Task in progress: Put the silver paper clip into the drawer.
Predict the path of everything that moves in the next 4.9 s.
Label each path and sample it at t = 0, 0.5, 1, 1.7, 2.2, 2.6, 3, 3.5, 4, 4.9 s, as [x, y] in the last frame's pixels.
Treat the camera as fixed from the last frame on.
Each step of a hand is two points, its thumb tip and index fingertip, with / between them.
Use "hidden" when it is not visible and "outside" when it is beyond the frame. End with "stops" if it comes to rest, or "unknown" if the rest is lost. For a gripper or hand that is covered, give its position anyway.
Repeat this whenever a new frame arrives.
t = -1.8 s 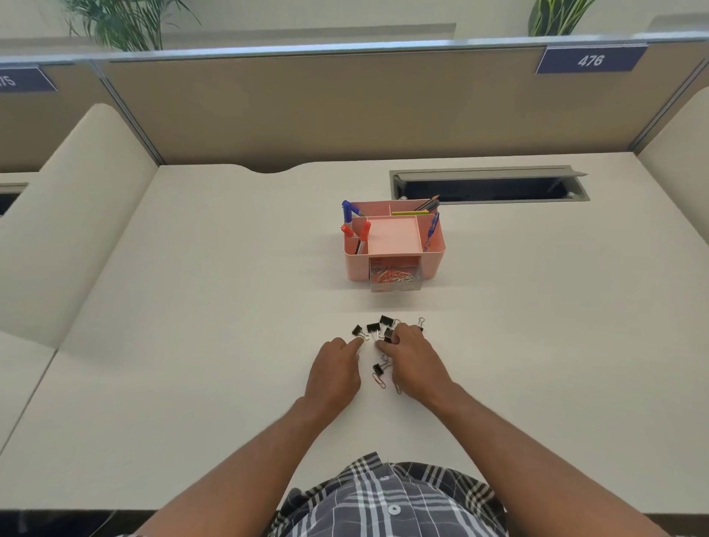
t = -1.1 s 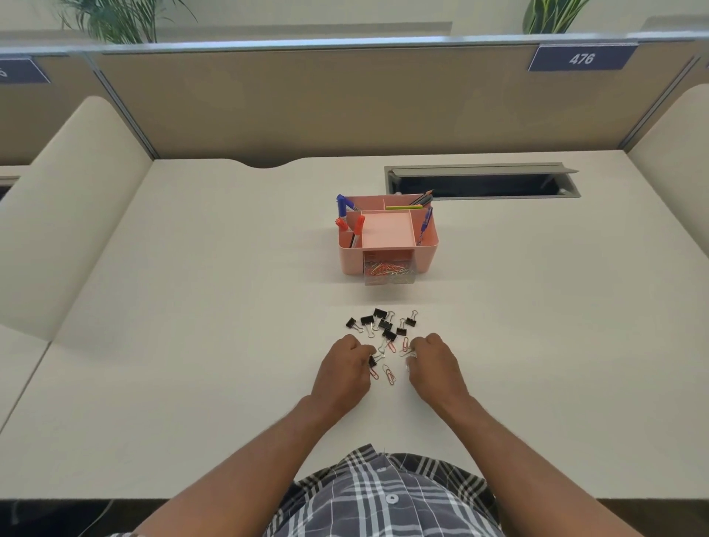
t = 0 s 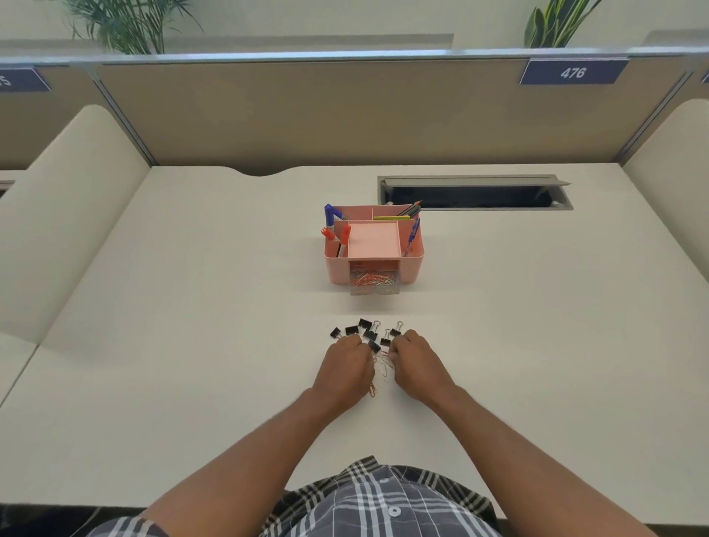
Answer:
red paper clip: [390, 353] [390, 283] hidden hidden hidden hidden hidden hidden hidden hidden
red paper clip: [354, 384] [354, 384] [354, 384] [354, 384] [354, 384] [354, 384] [354, 384] [365, 386] [366, 377] [373, 368]
red paper clip: [372, 390] [372, 390] [372, 390] [372, 390] [372, 390] [372, 390] [372, 390] [375, 371] [388, 366] [385, 363]
silver paper clip: hidden [389, 361] [389, 361] [383, 361] [394, 334] [386, 269] hidden hidden hidden hidden
silver paper clip: hidden [371, 360] [371, 360] [373, 360] [369, 312] [366, 270] hidden hidden hidden hidden
left hand: [366, 360]/[364, 366] [365, 287]/[363, 298] [353, 285]/[363, 283] [365, 363]/[362, 366] [363, 341]/[361, 348] [359, 271]/[366, 273] [350, 322]/[359, 320] [362, 384]/[349, 373] [364, 382]/[358, 383] [356, 379]/[362, 380]
right hand: [397, 353]/[394, 359] [396, 285]/[393, 291] [409, 292]/[397, 294] [392, 363]/[394, 364] [399, 341]/[395, 347] [394, 269]/[388, 281] [399, 327]/[396, 335] [375, 371]/[386, 366] [405, 356]/[398, 361] [394, 363]/[391, 367]

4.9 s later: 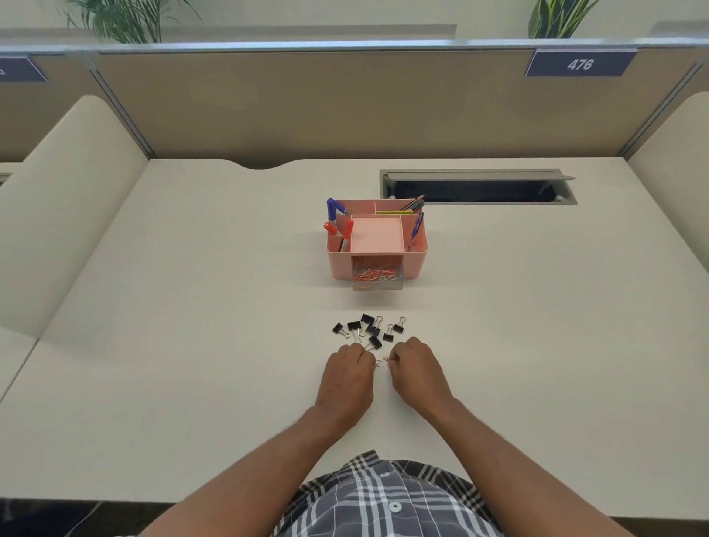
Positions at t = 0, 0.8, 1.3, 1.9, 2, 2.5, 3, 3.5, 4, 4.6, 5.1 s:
black binder clip: [398, 329] [398, 329] [398, 329] [398, 329] [398, 329] [398, 329] [395, 328] hidden hidden [408, 349] [408, 349]
silver paper clip: [395, 366] [395, 366] [397, 363] [399, 332] [396, 314] [386, 262] hidden hidden hidden hidden hidden
silver paper clip: hidden [374, 363] [379, 365] [370, 320] [369, 312] [370, 266] hidden hidden hidden hidden hidden
left hand: [359, 375]/[365, 376] [364, 272]/[371, 277] [368, 375]/[365, 377] [370, 339]/[371, 344] [362, 311]/[368, 315] [359, 268]/[369, 265] [344, 299]/[348, 283] [349, 359]/[350, 346] [344, 357]/[339, 332] [351, 301]/[329, 275] [359, 283]/[322, 248]
right hand: [397, 359]/[394, 363] [400, 264]/[390, 269] [400, 364]/[407, 366] [405, 337]/[399, 337] [405, 315]/[396, 313] [397, 261]/[385, 260] [404, 328]/[393, 317] [409, 352]/[396, 348] [405, 346]/[384, 328] [404, 297]/[409, 282] [396, 283]/[427, 256]

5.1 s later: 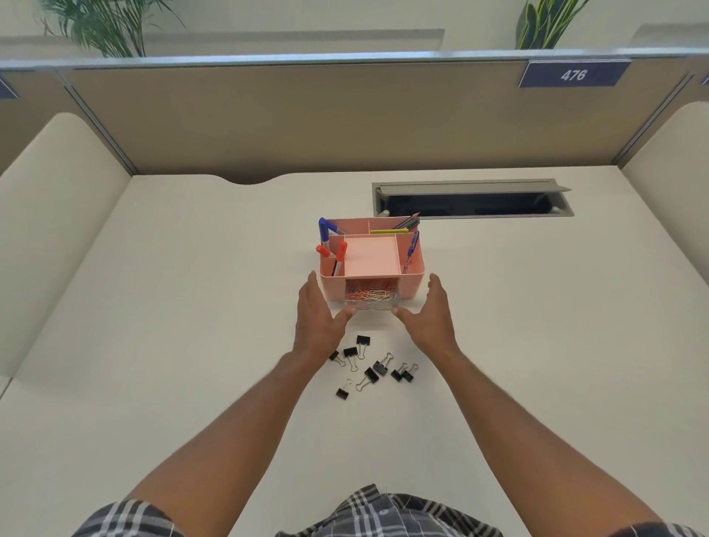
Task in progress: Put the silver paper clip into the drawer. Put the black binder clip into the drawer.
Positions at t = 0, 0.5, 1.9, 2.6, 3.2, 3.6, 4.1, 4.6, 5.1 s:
clear upper drawer: [372, 297] [371, 283] stops
clear lower drawer: hidden [371, 293] [372, 310] stops
black binder clip: [350, 352] [350, 352] [350, 352] [356, 355] [358, 358] [350, 329] [363, 303] [356, 314] [356, 314]
black binder clip: [363, 340] [363, 340] [363, 340] [369, 347] [373, 353] [390, 328] [383, 302] [386, 310] [386, 310]
black binder clip: [380, 369] [380, 369] [380, 369] [380, 369] [380, 369] [380, 369] [380, 369] [376, 375] [380, 354]
left hand: [354, 308]/[315, 272] [351, 282]/[331, 266] [334, 339]/[326, 319] [345, 362]/[351, 365] [329, 378]/[351, 362] [351, 335]/[350, 328] [365, 306]/[362, 302] [319, 365]/[333, 347] [328, 361]/[336, 360]
right hand: [393, 308]/[424, 277] [388, 285]/[411, 270] [389, 351]/[376, 320] [382, 359]/[373, 345] [389, 353]/[383, 356] [387, 328]/[387, 326] [390, 296]/[381, 295] [387, 375]/[366, 368] [376, 358]/[370, 344]

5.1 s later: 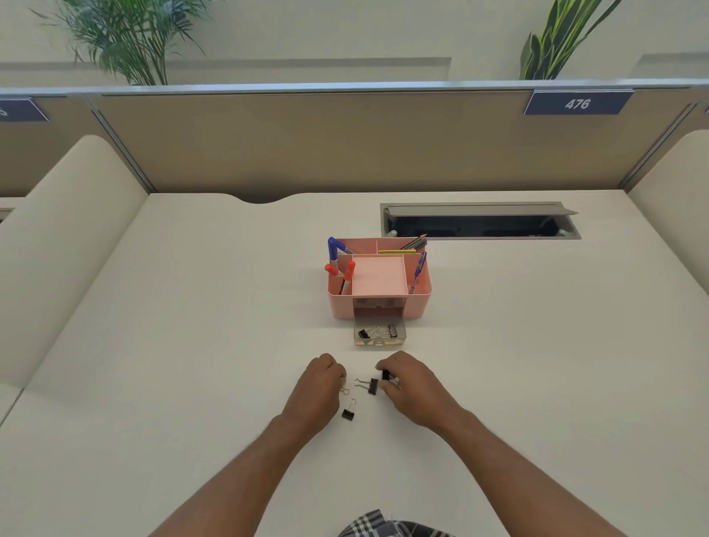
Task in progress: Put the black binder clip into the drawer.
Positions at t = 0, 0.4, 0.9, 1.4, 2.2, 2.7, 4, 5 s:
black binder clip: [342, 386] hidden hidden hidden [365, 318] stops
black binder clip: [387, 375] [391, 365] [390, 366] [390, 321] [382, 327] [382, 327] hidden hidden
black binder clip: [373, 386] [373, 386] [373, 386] [373, 386] [377, 391] [372, 352] [378, 332] [378, 332]
black binder clip: [403, 398] [403, 398] [403, 398] [403, 398] [401, 398] [397, 346] [387, 332] hidden
black binder clip: [414, 400] [414, 400] [414, 400] [414, 400] [414, 400] [414, 400] [394, 396] hidden
black binder clip: [348, 414] [348, 414] [348, 414] [348, 414] [348, 414] [348, 414] [362, 396] hidden
left hand: [334, 380]/[342, 380] [337, 387]/[340, 373] [325, 383]/[332, 374] [360, 331]/[366, 326] [370, 396]/[372, 379] [366, 359]/[361, 350] [355, 404]/[358, 398] [358, 347]/[322, 312]
right hand: [382, 379]/[376, 365] [393, 371]/[384, 355] [392, 372]/[383, 358] [396, 325]/[384, 315] [407, 402]/[396, 387] [401, 350]/[400, 343] [406, 405]/[394, 399] [406, 345]/[434, 310]

